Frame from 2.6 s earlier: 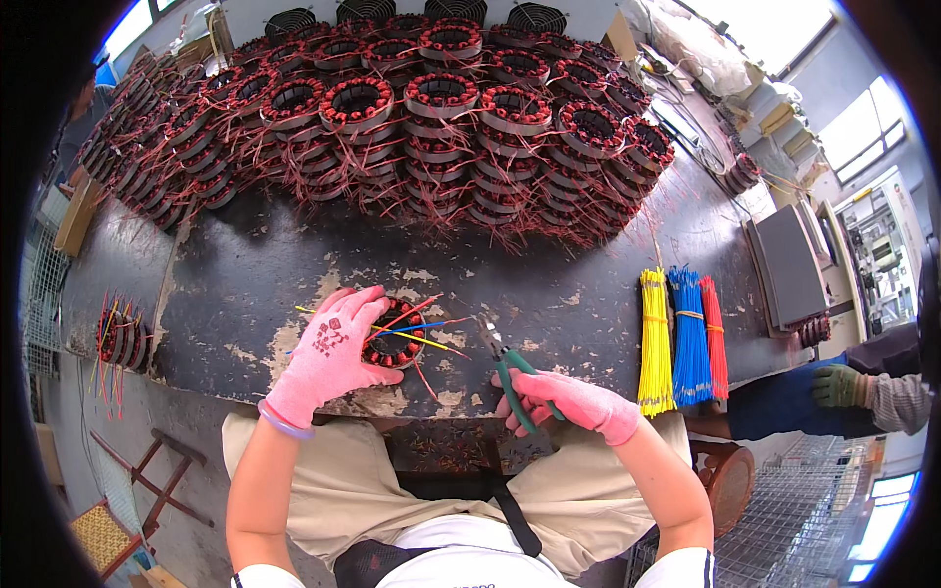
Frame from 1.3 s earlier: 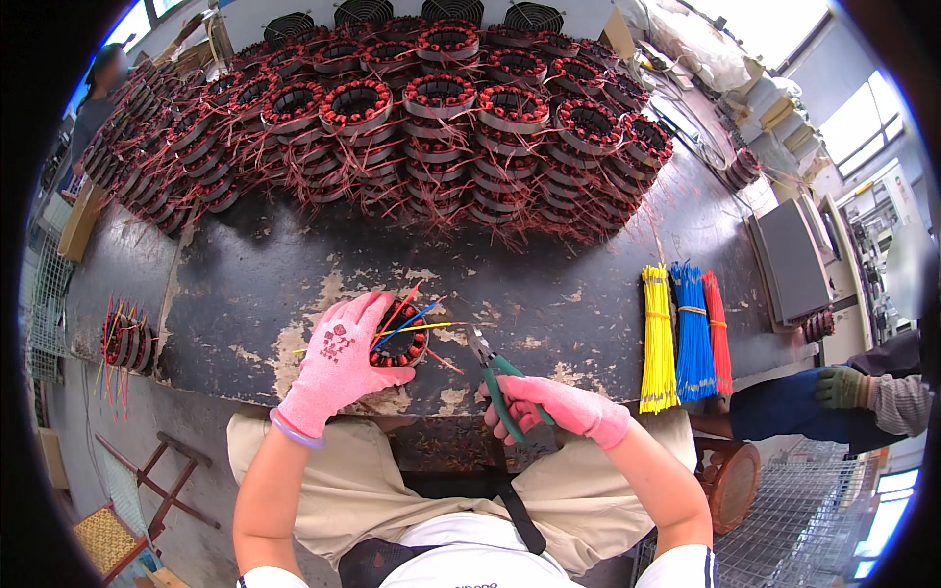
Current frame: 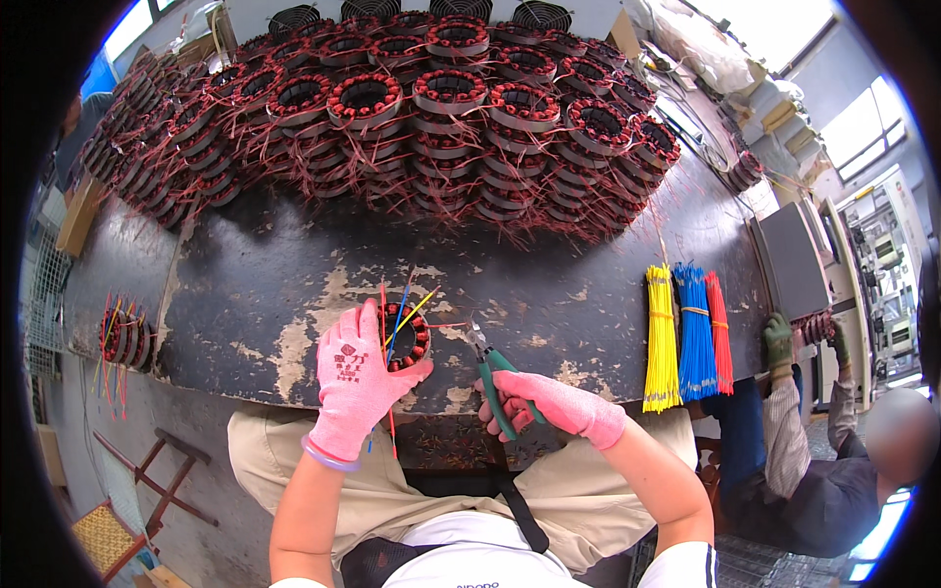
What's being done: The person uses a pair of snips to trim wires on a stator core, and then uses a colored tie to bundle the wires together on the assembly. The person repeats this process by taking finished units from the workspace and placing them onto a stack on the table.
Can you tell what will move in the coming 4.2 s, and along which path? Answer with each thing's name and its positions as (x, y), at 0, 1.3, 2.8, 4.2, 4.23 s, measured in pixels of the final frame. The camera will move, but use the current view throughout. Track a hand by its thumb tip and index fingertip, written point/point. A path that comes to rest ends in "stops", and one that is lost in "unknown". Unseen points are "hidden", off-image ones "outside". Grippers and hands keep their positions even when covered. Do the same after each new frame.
stator with colored lead wires: (394, 337) (281, 330) (240, 340) (115, 312) (116, 306)
green-handled snips: (491, 365) (472, 302) (312, 229) stops
left hand: (423, 368)/(368, 301) (305, 357)/(251, 304) (266, 352)/(229, 324) (119, 316)/(101, 300) (118, 317)/(101, 301)
right hand: (496, 373)/(475, 391) (487, 321)/(485, 338) (514, 290)/(507, 251) (502, 366)/(497, 326) (500, 367)/(496, 326)

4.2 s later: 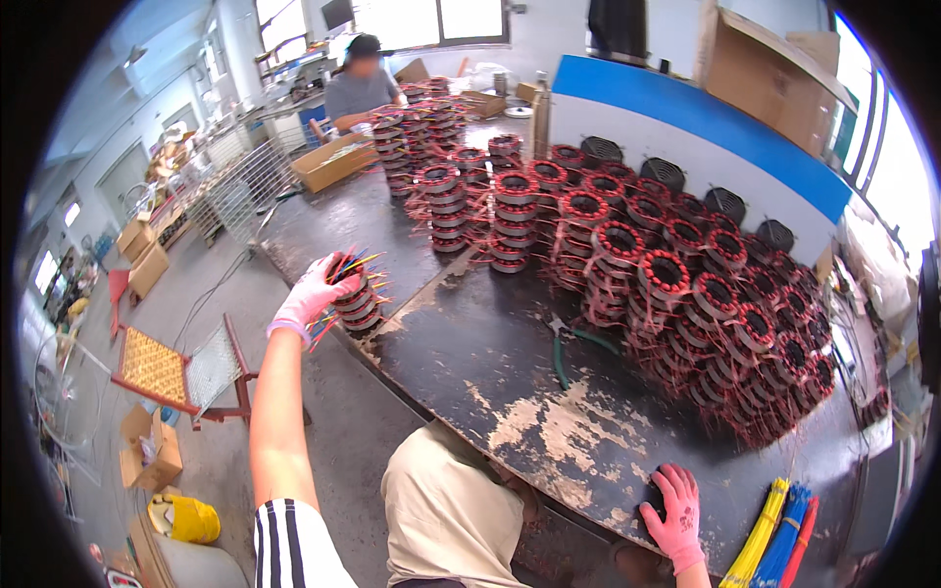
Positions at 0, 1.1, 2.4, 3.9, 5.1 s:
stator with colored lead wires: (344, 273) (328, 281) stops
stack of red-wound stators: (445, 216) (445, 216) (423, 220) (403, 237) (397, 241)
red-wound stator core: (437, 178) (437, 178) (422, 186) (398, 207) (392, 207)
left hand: (347, 285)/(331, 257) (343, 294)/(321, 261) (445, 237)/(415, 230) (435, 260)/(384, 243) (429, 269)/(384, 241)

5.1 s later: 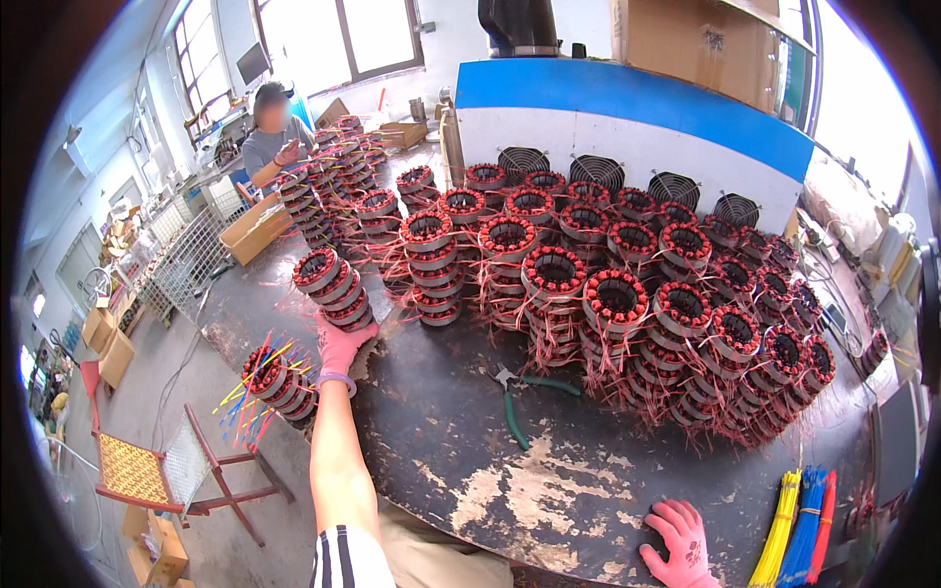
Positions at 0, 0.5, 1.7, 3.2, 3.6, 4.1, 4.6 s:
stack of red-wound stators: (340, 298) (348, 302) (468, 349) (480, 371) stops
red-wound stator core: (316, 270) (324, 273) (453, 312) (628, 552) (637, 550) (647, 580) (647, 580)
yellow lead wire: hidden hidden hidden hidden hidden (570, 563) (580, 537)
left hand: (375, 326)/(324, 302) (385, 332)/(333, 307) (499, 393)/(441, 349) (583, 569)/(607, 557) (610, 574)/(633, 554) outside (618, 555)/(629, 543)

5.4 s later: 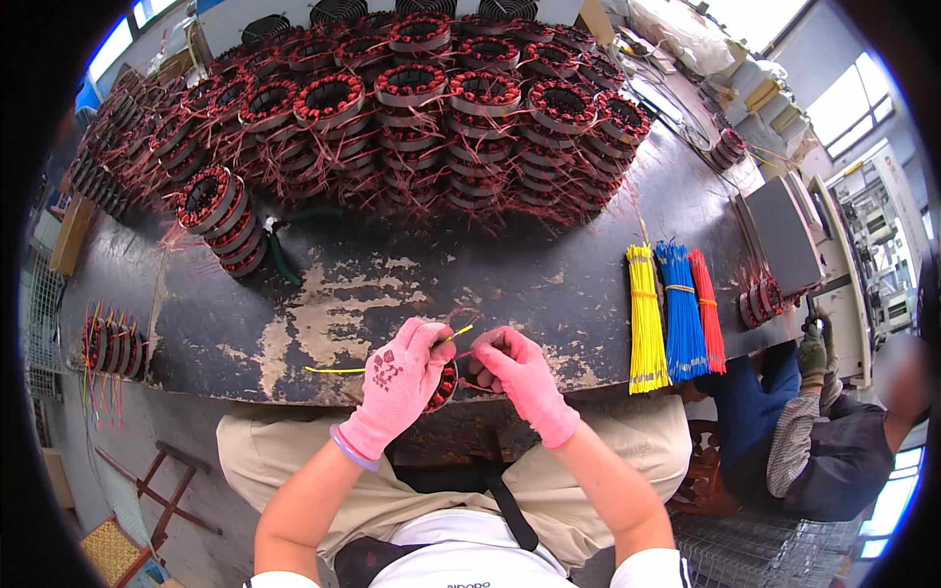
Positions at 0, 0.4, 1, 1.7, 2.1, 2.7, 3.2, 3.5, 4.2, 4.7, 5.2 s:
yellow lead wire: (394, 362) (397, 371) (403, 377) (414, 375) (415, 372) (413, 376) (414, 376) (416, 376) (414, 377) stops
left hand: (446, 350)/(446, 334) (453, 361)/(454, 345) (463, 369)/(467, 350) (476, 379)/(475, 363) (477, 382)/(474, 369) (476, 382)/(478, 367) (476, 383)/(478, 369) (474, 383)/(477, 370) (477, 385)/(478, 372) (467, 382)/(470, 370) (468, 386)/(471, 372)
right hand: (478, 345)/(474, 346) (502, 352)/(496, 349) (490, 374)/(487, 364) (496, 368)/(493, 354) (495, 381)/(495, 351) (493, 384)/(497, 365) (491, 380)/(496, 362) (498, 381)/(498, 377) (494, 387)/(496, 377) (497, 396)/(503, 375) (494, 381)/(503, 363)

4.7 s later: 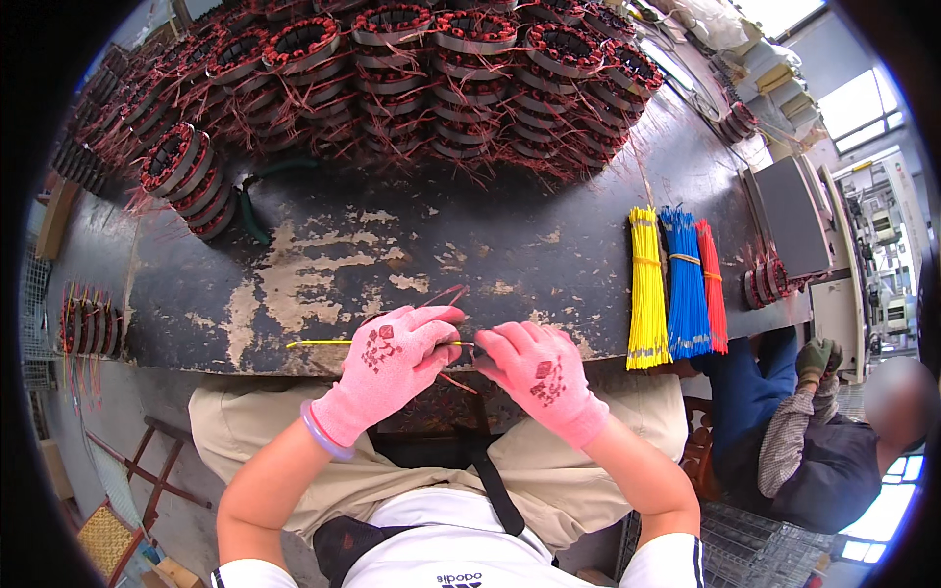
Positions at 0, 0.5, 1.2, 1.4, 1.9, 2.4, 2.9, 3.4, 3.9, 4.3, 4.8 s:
yellow lead wire: (384, 344) (382, 346) (380, 346) (380, 344) (380, 344) (379, 344) (379, 345) (380, 345) (363, 345) (372, 344) (372, 334)
left hand: (447, 354)/(451, 340) (449, 358)/(452, 342) (452, 355)/(453, 341) (452, 355)/(455, 339) (450, 354)/(452, 340) (449, 352)/(452, 338) (447, 356)/(451, 342) (451, 357)/(452, 341) (402, 335)/(413, 316) (410, 328)/(412, 304) (403, 321)/(409, 298)
right hand: (482, 369)/(489, 346) (478, 353)/(489, 333) (492, 355)/(474, 331) (489, 347)/(470, 326) (470, 350)/(470, 320) (470, 345)/(471, 327) (474, 352)/(476, 337) (477, 361)/(470, 337) (475, 367)/(444, 344) (585, 337)/(593, 336) (674, 354)/(696, 342)

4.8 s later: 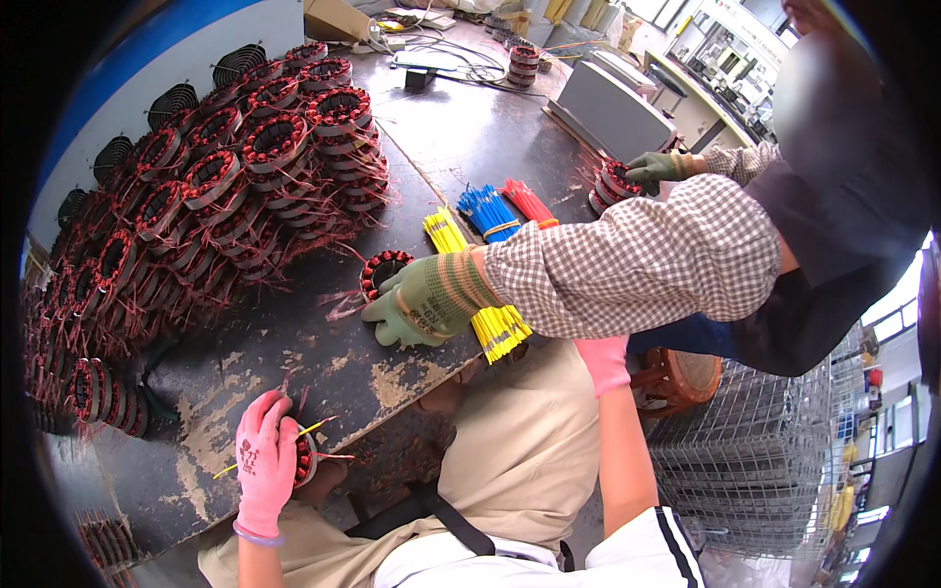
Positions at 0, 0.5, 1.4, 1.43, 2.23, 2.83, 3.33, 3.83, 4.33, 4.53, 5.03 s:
yellow lead wire: (271, 448) (272, 446) (244, 456) stops
blue lead wire: hidden hidden (256, 456) (263, 452) (267, 461) (282, 449) stops
left hand: (287, 427)/(283, 406) (295, 423)/(292, 406) (284, 425)/(279, 406) (290, 422)/(283, 404) (321, 432)/(312, 417) (334, 430)/(325, 420) stops
right hand: (560, 312)/(578, 287) (570, 284)/(576, 287) (314, 416)/(314, 408) (312, 415)/(313, 408) (336, 417)/(326, 408) (335, 407)/(334, 399) (350, 422)/(343, 418) (343, 416)/(343, 409) (348, 420)/(347, 421) (346, 417)/(348, 414) (349, 421)/(345, 405)

